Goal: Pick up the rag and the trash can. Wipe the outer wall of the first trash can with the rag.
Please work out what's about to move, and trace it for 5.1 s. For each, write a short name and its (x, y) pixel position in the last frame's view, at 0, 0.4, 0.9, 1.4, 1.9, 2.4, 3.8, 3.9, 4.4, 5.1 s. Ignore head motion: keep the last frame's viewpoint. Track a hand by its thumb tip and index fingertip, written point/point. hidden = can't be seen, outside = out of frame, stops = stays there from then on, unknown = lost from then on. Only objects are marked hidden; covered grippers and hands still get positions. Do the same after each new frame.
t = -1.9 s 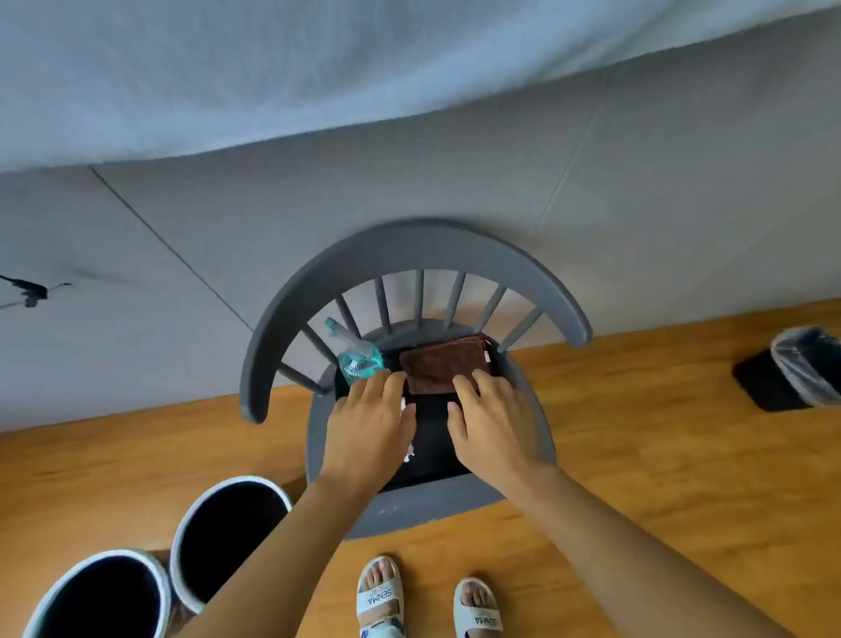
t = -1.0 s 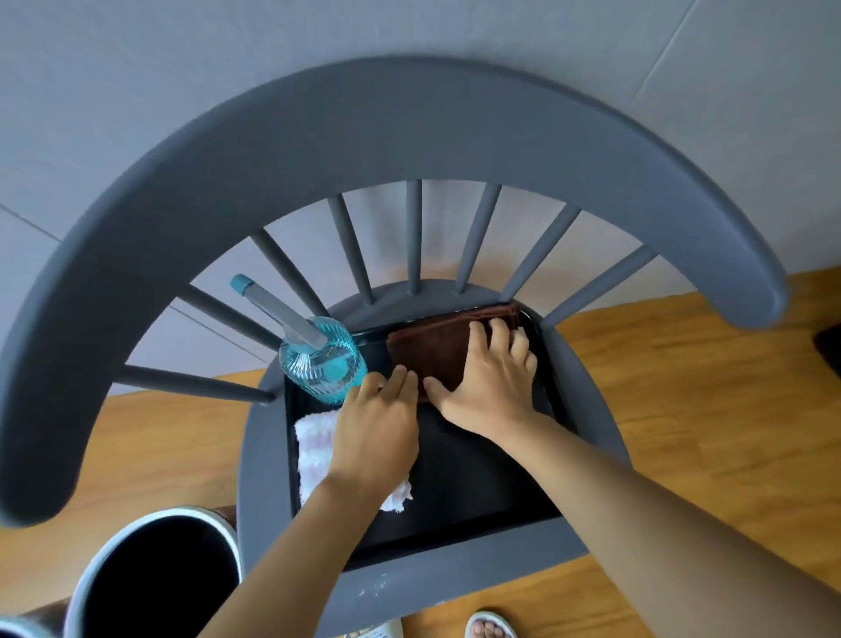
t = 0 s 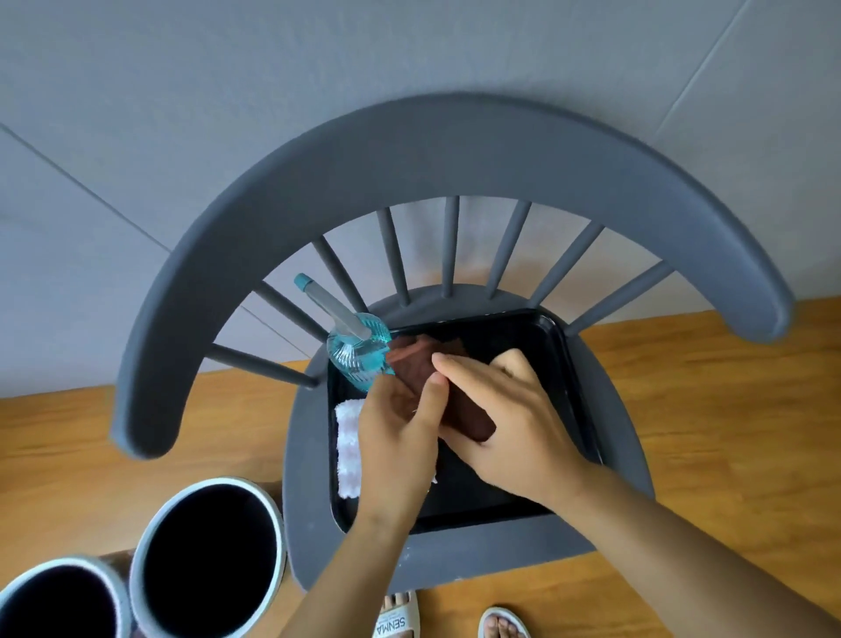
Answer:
brown rag: (440, 381) outside outside outside outside outside hidden hidden hidden outside
black trash can with pale rim: (208, 562) (208, 562) (208, 562) (208, 562) (208, 562) (219, 562) outside outside outside outside
left hand: (438, 372)/(431, 396) (281, 579)/(266, 590) outside outside (189, 630)/(178, 620) outside/(233, 636) unknown
right hand: (438, 416)/(444, 352) outside/(242, 494) outside outside outside/(175, 587) outside/(188, 615) unknown

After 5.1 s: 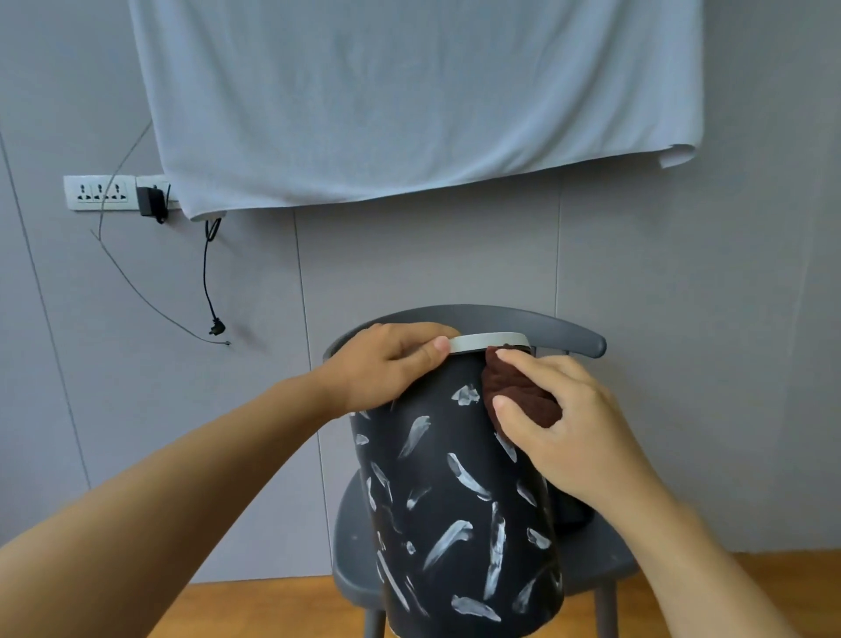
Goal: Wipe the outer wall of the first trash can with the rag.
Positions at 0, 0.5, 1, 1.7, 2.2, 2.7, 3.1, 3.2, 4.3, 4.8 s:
brown rag: (518, 388) (510, 392) (496, 429) (491, 391) (491, 417) (491, 412) (495, 426) (504, 416) (523, 432) (533, 421)
left hand: (444, 339)/(463, 343) (452, 341)/(457, 347) (455, 337)/(464, 341) (461, 336)/(469, 347) (464, 336)/(469, 344) (462, 334)/(469, 343) (461, 334)/(469, 345) (464, 336)/(471, 347) (479, 336)/(480, 343) (473, 338)/(452, 357)
right hand: (503, 401)/(499, 350) (489, 404)/(490, 365) (486, 440)/(471, 409) (472, 404)/(462, 374) (466, 425)/(454, 407) (467, 418)/(456, 402) (474, 432)/(462, 419) (490, 423)/(476, 405) (503, 441)/(492, 412) (510, 434)/(505, 399)

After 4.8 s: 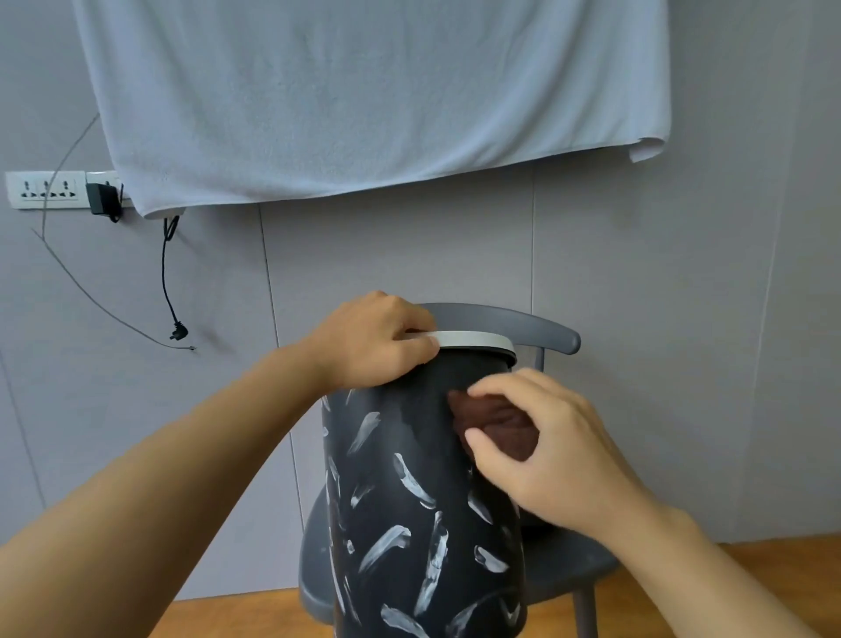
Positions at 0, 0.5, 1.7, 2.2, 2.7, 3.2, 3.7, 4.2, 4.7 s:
brown rag: (497, 422) (470, 456) (469, 502) (481, 514) (483, 551) (481, 539) outside outside (522, 550)
black trash can with pale rim: (420, 487) (413, 485) (401, 474) (397, 473) (397, 475) (396, 476) (403, 476) stops
left hand: (434, 336)/(414, 357) (439, 326)/(436, 334) (424, 329)/(415, 332) (416, 328)/(409, 334) (420, 328)/(424, 319) (421, 330)/(422, 319) (429, 329)/(430, 321) stops
right hand: (472, 437)/(467, 399) (453, 476)/(435, 423) (452, 524)/(437, 489) (460, 533)/(446, 492) (460, 574)/(444, 526) (456, 560)/(446, 517) outside/(441, 626) outside/(432, 625) (505, 553)/(484, 520)

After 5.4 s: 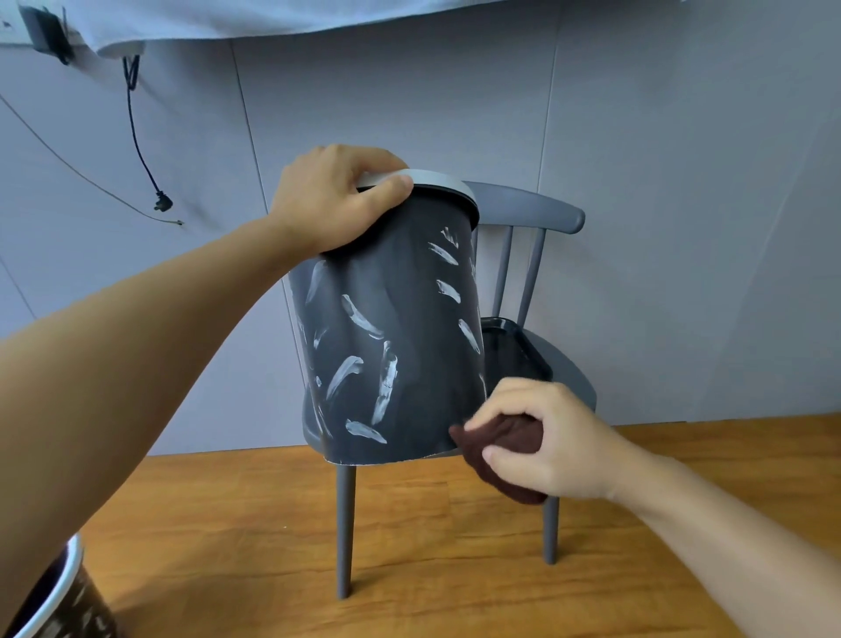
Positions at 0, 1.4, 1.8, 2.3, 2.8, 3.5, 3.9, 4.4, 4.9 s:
brown rag: (503, 447) (508, 347) (528, 262) (493, 247) (484, 244) (468, 251) (486, 283) (489, 264) (478, 330)
black trash can with pale rim: (388, 318) (389, 330) (399, 340) (418, 327) (412, 323) (414, 324) (416, 323) (409, 327) (405, 329)
left hand: (402, 171)/(406, 171) (402, 180)/(403, 183) (432, 181)/(386, 199) (443, 178)/(394, 198) (431, 176)/(381, 199) (438, 178)/(387, 201) (442, 179)/(387, 201) (431, 180)/(378, 203) (432, 179)/(378, 202)
right hand: (484, 454)/(467, 435) (490, 347)/(486, 311) (504, 259)/(530, 223) (476, 259)/(485, 214) (475, 251)/(468, 218) (444, 264)/(439, 247) (462, 290)/(456, 270) (469, 272)/(467, 248) (457, 341)/(445, 324)

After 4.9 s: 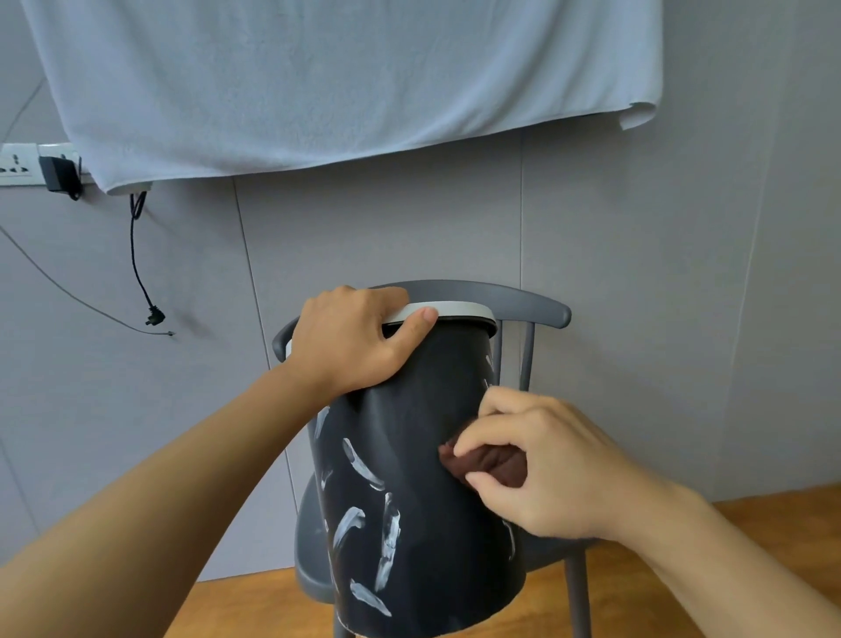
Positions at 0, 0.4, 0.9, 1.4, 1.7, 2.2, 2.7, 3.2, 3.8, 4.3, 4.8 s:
brown rag: (488, 462) (488, 470) (502, 448) (504, 481) (497, 484) (472, 451) (463, 504) (482, 579) (470, 582) (504, 420) (495, 369)
black trash can with pale rim: (410, 463) (413, 467) (415, 462) (407, 459) (391, 448) (391, 448) (380, 446) (376, 451) (378, 454) (374, 467) (412, 462)
left hand: (428, 308)/(376, 332) (433, 306)/(382, 328) (434, 303)/(382, 321) (413, 301)/(381, 324) (382, 295)/(383, 305) (421, 294)/(395, 303) (403, 292)/(380, 299) (397, 294)/(373, 301) (403, 297)/(378, 302) (375, 302)/(351, 314) (401, 303)/(395, 317)
right hand: (466, 477)/(451, 455) (468, 483)/(453, 467) (481, 462)/(473, 436) (484, 491)/(475, 472) (477, 497)/(466, 474) (451, 462)/(443, 428) (438, 519)/(430, 496) (461, 601)/(450, 579) (443, 596)/(435, 581) (488, 397)/(481, 385) (492, 352)/(477, 342)

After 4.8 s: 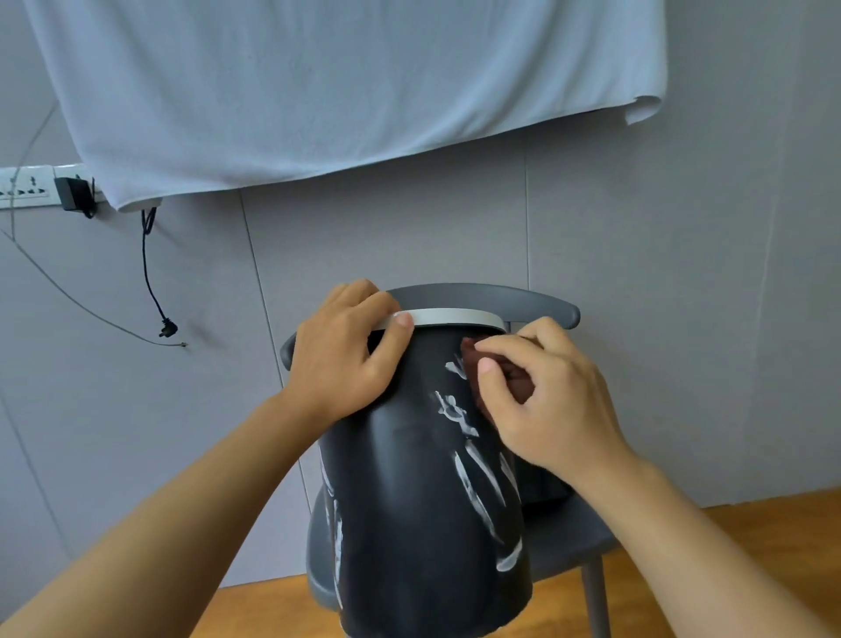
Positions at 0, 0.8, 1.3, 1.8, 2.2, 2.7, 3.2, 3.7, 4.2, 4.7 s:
brown rag: (499, 375) (506, 363) (498, 378) (478, 393) (493, 387) (494, 376) (485, 396) (485, 379) (489, 409) (485, 434)
left hand: (402, 311)/(398, 324) (410, 314)/(388, 337) (417, 312)/(392, 335) (408, 315)/(385, 339) (412, 317)/(387, 343) (408, 318)/(383, 345) (433, 317)/(424, 326) (441, 311)/(430, 322) (447, 311)/(429, 321) (433, 309)/(419, 321)
right hand: (495, 358)/(480, 347) (496, 365)/(507, 332) (476, 377)/(483, 352) (466, 401)/(462, 381) (468, 381)/(494, 356) (478, 368)/(491, 345) (463, 407)/(465, 366) (471, 393)/(465, 363) (464, 401)/(471, 388) (470, 439)/(467, 409)

